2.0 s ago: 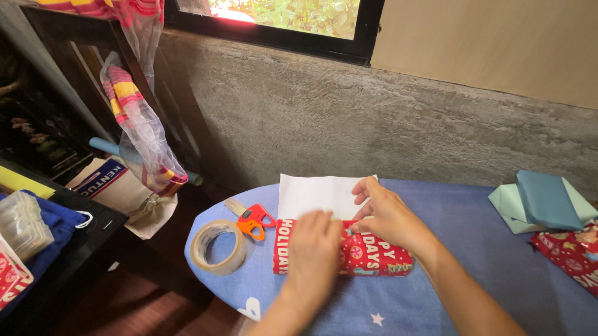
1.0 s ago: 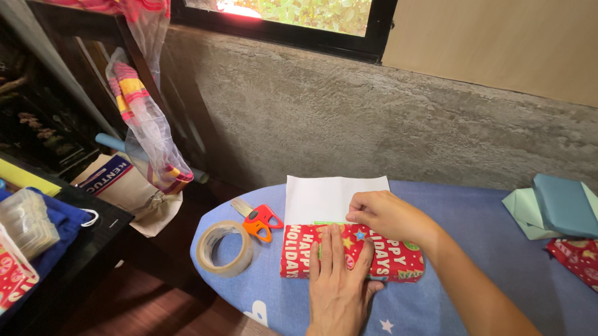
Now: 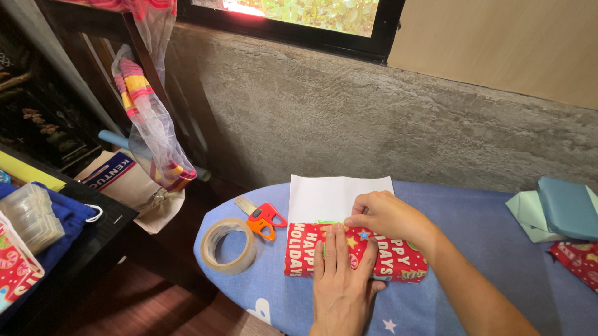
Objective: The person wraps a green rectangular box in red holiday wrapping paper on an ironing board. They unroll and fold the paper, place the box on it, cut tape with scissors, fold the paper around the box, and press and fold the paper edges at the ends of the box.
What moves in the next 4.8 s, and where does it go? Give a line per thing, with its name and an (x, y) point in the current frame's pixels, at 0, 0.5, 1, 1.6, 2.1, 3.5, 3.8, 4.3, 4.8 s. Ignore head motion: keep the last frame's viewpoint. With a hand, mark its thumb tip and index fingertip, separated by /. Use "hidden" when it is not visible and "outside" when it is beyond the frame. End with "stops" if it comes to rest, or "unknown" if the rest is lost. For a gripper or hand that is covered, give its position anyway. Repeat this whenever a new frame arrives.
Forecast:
red holiday wrapping paper: (351, 237) (352, 238) (350, 239) (353, 239) (354, 236) (348, 254) stops
roll of clear tape: (228, 245) (228, 245) (228, 245) (228, 245) (228, 245) (224, 250) (218, 247) (185, 266) (195, 264)
red and orange scissors: (261, 217) (261, 217) (261, 217) (261, 217) (261, 217) (261, 217) (258, 220) (241, 196) (246, 237)
left hand: (386, 286)/(372, 238) (386, 285)/(372, 238) (382, 287)/(373, 240) (381, 288)/(373, 240) (382, 289)/(373, 241) (248, 274)/(234, 242) (231, 259)/(222, 255) (179, 270)/(192, 263) (199, 276)/(204, 259)
right hand: (348, 222)/(357, 219) (349, 223)/(358, 219) (356, 227)/(350, 222) (371, 195)/(370, 192) (358, 180)/(360, 173) (302, 220)/(296, 219) (269, 228)/(282, 214) (254, 209)/(261, 195) (269, 264)/(266, 228)

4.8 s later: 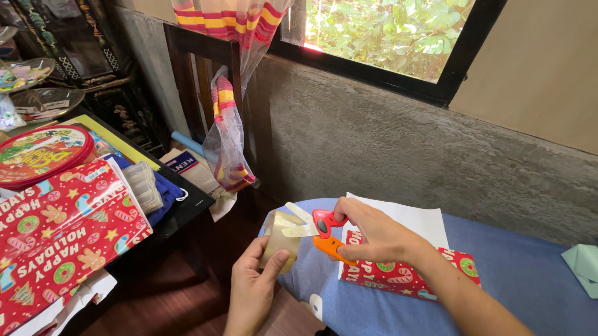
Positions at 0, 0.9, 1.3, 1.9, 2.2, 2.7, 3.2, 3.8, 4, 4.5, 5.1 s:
roll of clear tape: (280, 242) (289, 245) (288, 244) (273, 227) (278, 222) stops
red and orange scissors: (321, 229) (323, 233) (324, 221) (335, 216) (332, 226) (334, 227) (334, 231) (334, 234) (333, 235) (329, 236) (306, 213)
left hand: (286, 251)/(287, 240) (294, 252)/(295, 242) (296, 252)/(292, 242) (287, 228)/(276, 211) (303, 221)/(305, 210) (294, 216)/(290, 206) (306, 224)/(305, 213) (306, 229)/(310, 217) (306, 231)/(309, 220) (303, 228)/(303, 225) (288, 226)/(289, 220)
right hand: (343, 253)/(341, 223) (344, 251)/(347, 231) (343, 236)/(348, 224) (355, 228)/(363, 217) (350, 240)/(358, 224) (350, 246)/(357, 217) (350, 250)/(358, 221) (353, 251)/(357, 223) (352, 252)/(356, 225) (349, 254)/(354, 226) (313, 223)/(321, 221)

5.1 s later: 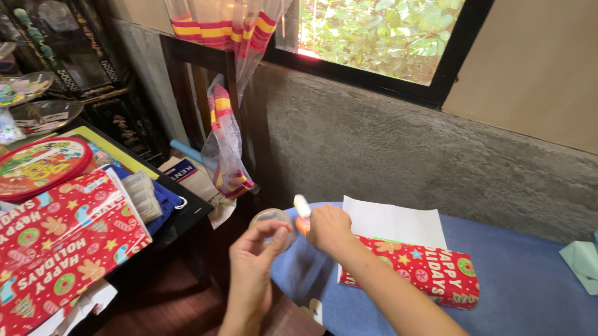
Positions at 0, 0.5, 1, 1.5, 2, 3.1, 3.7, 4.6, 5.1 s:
red holiday wrapping paper: (406, 258) (406, 258) (406, 258) (414, 254) (414, 257) (421, 259) (421, 260) (421, 270) (417, 268)
red and orange scissors: (304, 218) (310, 234) stops
small piece of clear tape: hidden (301, 229) (353, 226) (399, 189) (408, 186) hidden hidden (458, 237) hidden
left hand: (284, 233)/(284, 226) (296, 234)/(299, 232) (349, 229)/(350, 228) (404, 284)/(410, 264) (409, 300)/(418, 266) (421, 300)/(428, 256) (368, 230)/(352, 202) (409, 276)/(416, 263) (405, 287)/(407, 267)
right hand: (310, 228)/(318, 226) (308, 217)/(307, 213) (361, 229)/(364, 225) (402, 204)/(401, 189) (413, 204)/(416, 185) (440, 238)/(440, 212) (457, 244)/(468, 215) (465, 269)/(467, 237) (421, 292)/(430, 256)

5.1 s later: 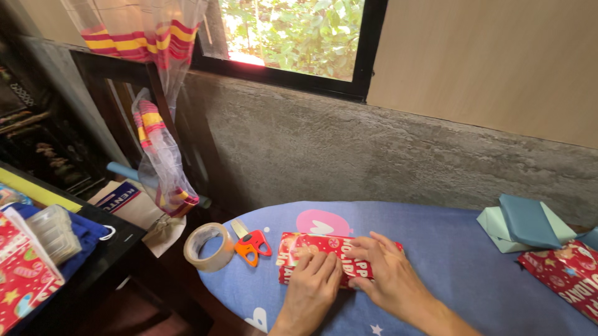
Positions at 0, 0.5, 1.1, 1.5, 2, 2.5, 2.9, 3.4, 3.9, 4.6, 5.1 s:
red holiday wrapping paper: (340, 260) (340, 260) (340, 262) (339, 262) (340, 265) (350, 265) stops
left hand: (336, 280)/(337, 260) (336, 285)/(337, 262) (344, 287)/(342, 263) (342, 288)/(345, 264) (321, 271)/(345, 264) (353, 286)/(354, 258) (352, 287)/(355, 247) (354, 290)/(353, 240) stops
right hand: (352, 282)/(354, 247) (354, 282)/(361, 251) (358, 282)/(361, 250) (358, 282)/(363, 257) (365, 271)/(370, 247) (377, 251)/(386, 231) (381, 245)/(375, 246) (371, 250)/(369, 255) (368, 248)/(367, 254) (364, 247)/(364, 253) (364, 250)/(367, 248)

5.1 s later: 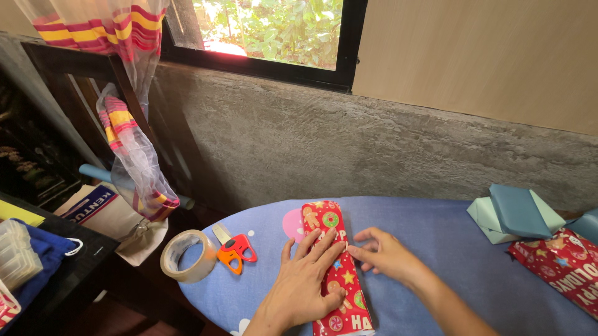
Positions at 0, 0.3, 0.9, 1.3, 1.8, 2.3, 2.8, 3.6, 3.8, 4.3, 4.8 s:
red holiday wrapping paper: (335, 267) (337, 267) (336, 266) (335, 266) (334, 265) (333, 267) (332, 266) (325, 266) (317, 260) (335, 234) (334, 236)
left hand: (340, 298)/(337, 243) (340, 300)/(338, 245) (340, 297)/(337, 241) (339, 298)/(335, 241) (337, 294)/(333, 237) (339, 297)/(335, 233) (338, 299)/(330, 221) (318, 290)/(343, 236) (338, 303)/(338, 247) (348, 262)/(356, 243) (339, 262)/(344, 242)
right hand: (351, 250)/(354, 247) (353, 247)/(352, 251) (349, 248)/(350, 250) (348, 249)/(349, 247) (352, 229)/(346, 220) (343, 234)/(345, 216) (343, 235)/(337, 220) (349, 247)/(357, 241) (352, 250)/(361, 246) (343, 281)/(352, 271) (353, 279)/(352, 265)

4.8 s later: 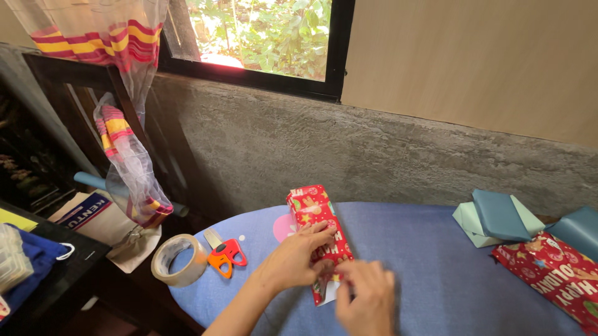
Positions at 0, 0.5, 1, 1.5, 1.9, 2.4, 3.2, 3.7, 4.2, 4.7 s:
left hand: (325, 265)/(331, 245) (330, 277)/(331, 254) (326, 276)/(334, 251) (325, 275)/(335, 246) (322, 276)/(333, 254) (328, 269)/(329, 256) stops
right hand: (340, 282)/(339, 268) (344, 271)/(341, 248) (338, 269)/(337, 253) (339, 269)/(335, 256) (339, 267)/(338, 256) (349, 263)/(350, 256) (345, 267)/(355, 261) (348, 265)/(359, 269) (350, 264)/(361, 274) (362, 286)/(372, 291)

